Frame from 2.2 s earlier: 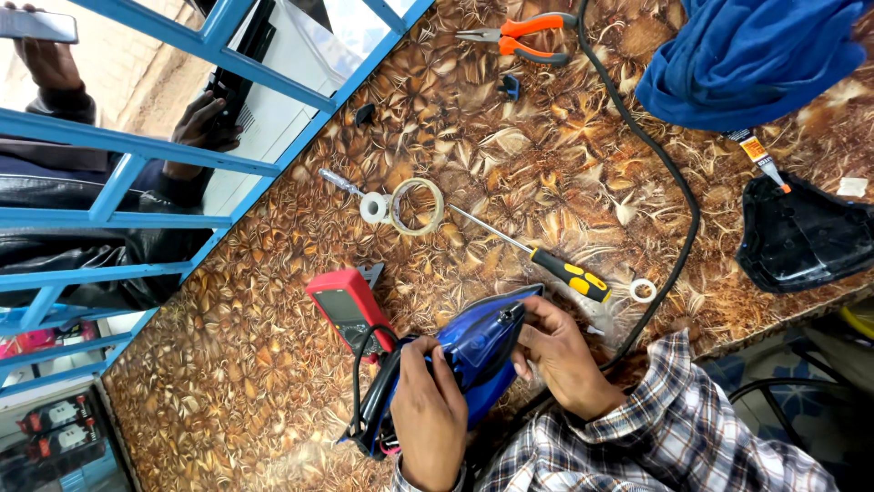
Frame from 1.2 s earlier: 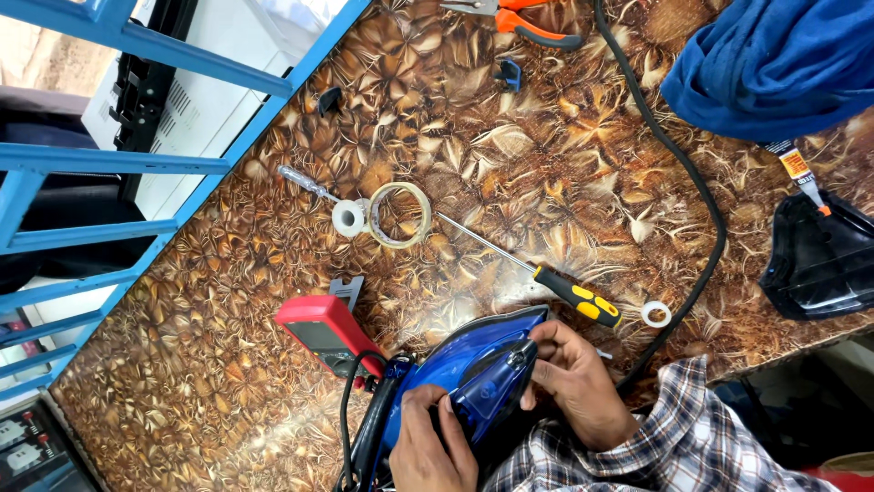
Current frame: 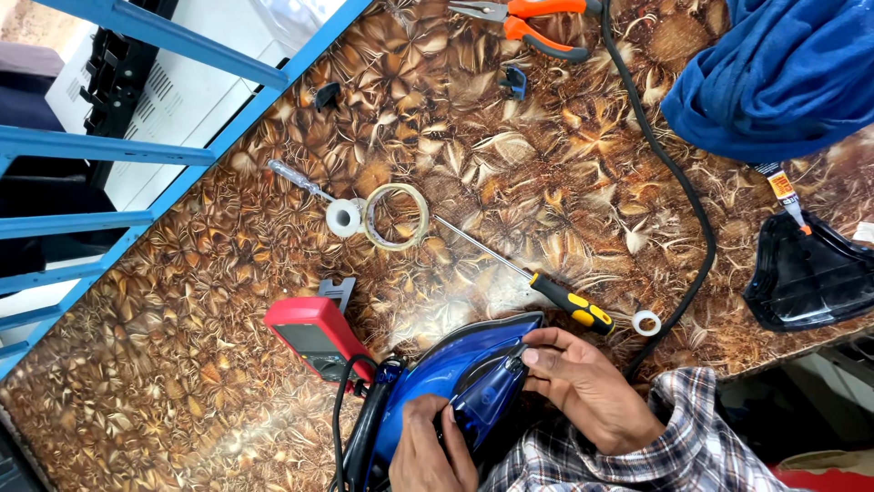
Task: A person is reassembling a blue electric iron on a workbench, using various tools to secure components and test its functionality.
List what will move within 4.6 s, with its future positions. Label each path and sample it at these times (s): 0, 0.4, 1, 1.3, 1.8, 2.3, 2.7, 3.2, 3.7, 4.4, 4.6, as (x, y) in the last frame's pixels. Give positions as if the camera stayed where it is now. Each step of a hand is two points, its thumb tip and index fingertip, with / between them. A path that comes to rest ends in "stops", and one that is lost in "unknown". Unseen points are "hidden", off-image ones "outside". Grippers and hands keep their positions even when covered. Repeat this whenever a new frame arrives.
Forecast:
blue electric iron: (444, 390) (444, 387) (442, 387) (442, 388) (439, 389) (421, 410) (400, 470) (422, 455) (422, 448) (431, 430) (431, 424)
left hand: (446, 411)/(448, 401) (447, 407)/(448, 398) (448, 406)/(449, 396) (448, 406)/(449, 395) (449, 404)/(449, 394) (441, 405)/(442, 397) outside outside outside (422, 481)/outside outside
right hand: (527, 355)/(524, 338) (535, 354)/(531, 338) (536, 352)/(527, 338) (529, 354)/(529, 337) (532, 367)/(533, 347) (523, 377)/(514, 340) (476, 449)/(440, 394) (474, 452)/(432, 406) (481, 436)/(442, 394) (484, 422)/(450, 388) (488, 422)/(453, 384)

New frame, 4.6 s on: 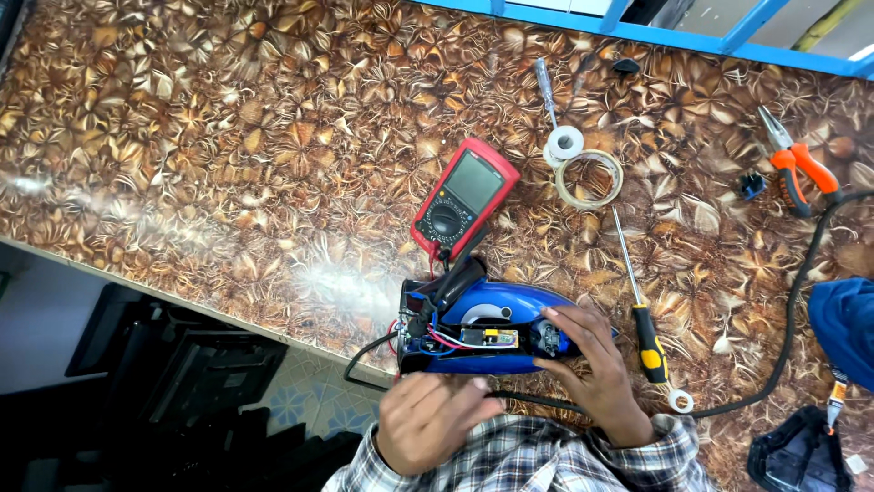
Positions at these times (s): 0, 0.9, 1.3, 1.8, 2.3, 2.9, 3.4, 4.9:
blue electric iron: (492, 328) (504, 318) (499, 317) (507, 314) (507, 306) (507, 308) (525, 299) (531, 310)
left hand: (502, 408)/(484, 382) (552, 376)/(540, 315) (551, 376)/(537, 315) (555, 370)/(535, 318) (553, 369)/(534, 319) (555, 366)/(527, 324) (550, 364)/(519, 324) (533, 374)/(536, 321)
right hand: (536, 365)/(553, 314) (575, 336)/(563, 318) (601, 330)/(578, 322) (634, 345)/(633, 314) (591, 344)/(589, 308) (607, 353)/(614, 316) (590, 371)/(589, 339) (620, 326)/(603, 320)

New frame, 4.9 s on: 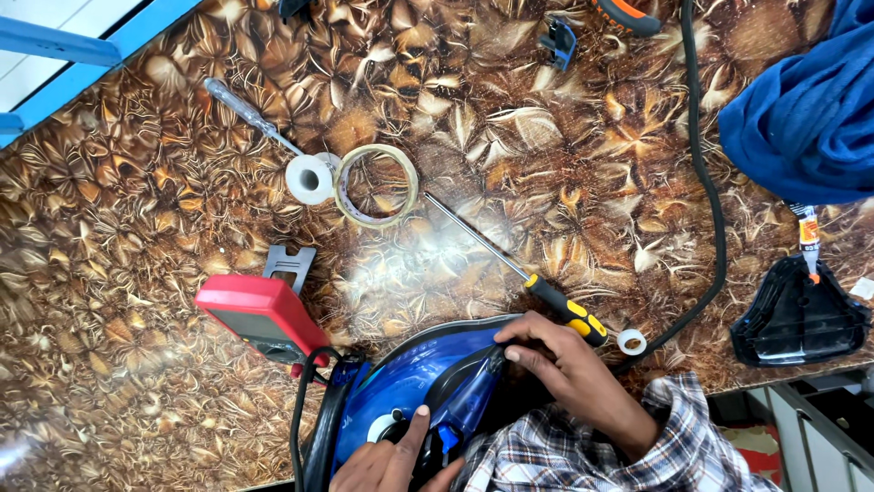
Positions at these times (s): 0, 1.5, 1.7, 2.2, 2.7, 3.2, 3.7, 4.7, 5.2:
blue electric iron: (410, 403) (395, 412) (397, 415) (364, 460) (374, 450) outside (345, 485) (382, 428) (369, 448)
left hand: (460, 448)/(423, 405) (471, 446)/(429, 404) (472, 447)/(430, 402) outside/(421, 461) (412, 484)/(451, 491) (411, 484)/(439, 445) (451, 470)/(446, 433) (451, 443)/(433, 376) (444, 439)/(436, 373)
right hand: (508, 350)/(495, 341) (486, 367)/(471, 340) (487, 366)/(474, 339) (491, 374)/(475, 341) (514, 392)/(513, 362) (448, 477)/(431, 468) (505, 380)/(501, 382) (496, 376)/(495, 367) (580, 351)/(582, 295)

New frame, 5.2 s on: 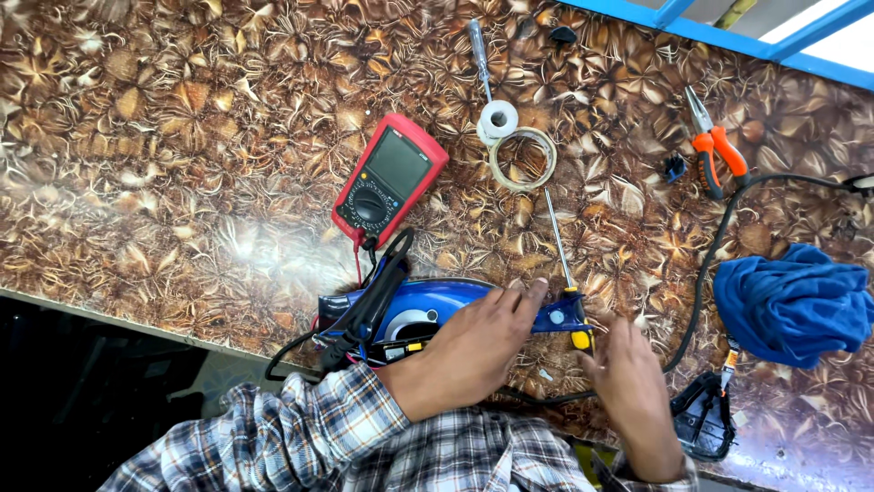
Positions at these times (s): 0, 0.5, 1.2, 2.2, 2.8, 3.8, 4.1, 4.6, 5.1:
yellow and black screwdriver: (574, 303) (790, 334) (649, 352) (639, 378) (633, 376) (598, 339) (619, 356) (619, 341) (566, 347)
left hand: (496, 340)/(542, 282) (486, 335)/(535, 282) (480, 335)/(523, 317) (493, 330)/(512, 343) (494, 329)/(509, 346) (485, 325)/(521, 326) stops
right hand: (578, 362)/(600, 325) (826, 380)/(829, 331) (695, 358)/(756, 322) (690, 400)/(741, 361) (681, 397)/(732, 362) (608, 346)/(614, 325) outside/(571, 347) (638, 445)/(574, 333) (573, 376)/(601, 330)

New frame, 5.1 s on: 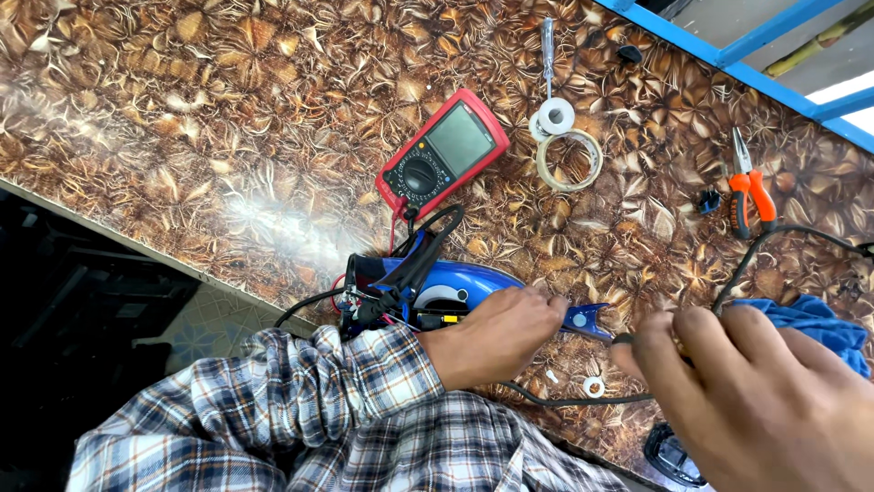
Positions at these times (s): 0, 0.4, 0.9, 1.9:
yellow and black screwdriver: (624, 342) (633, 361) (643, 342) (654, 356)
left hand: (517, 313)/(553, 321) (516, 320)/(556, 318) (515, 342)/(537, 311) (529, 333)/(537, 324)
right hand: (621, 373)/(659, 332) (611, 417)/(648, 356) (644, 393)/(611, 328) (640, 388)/(644, 355)

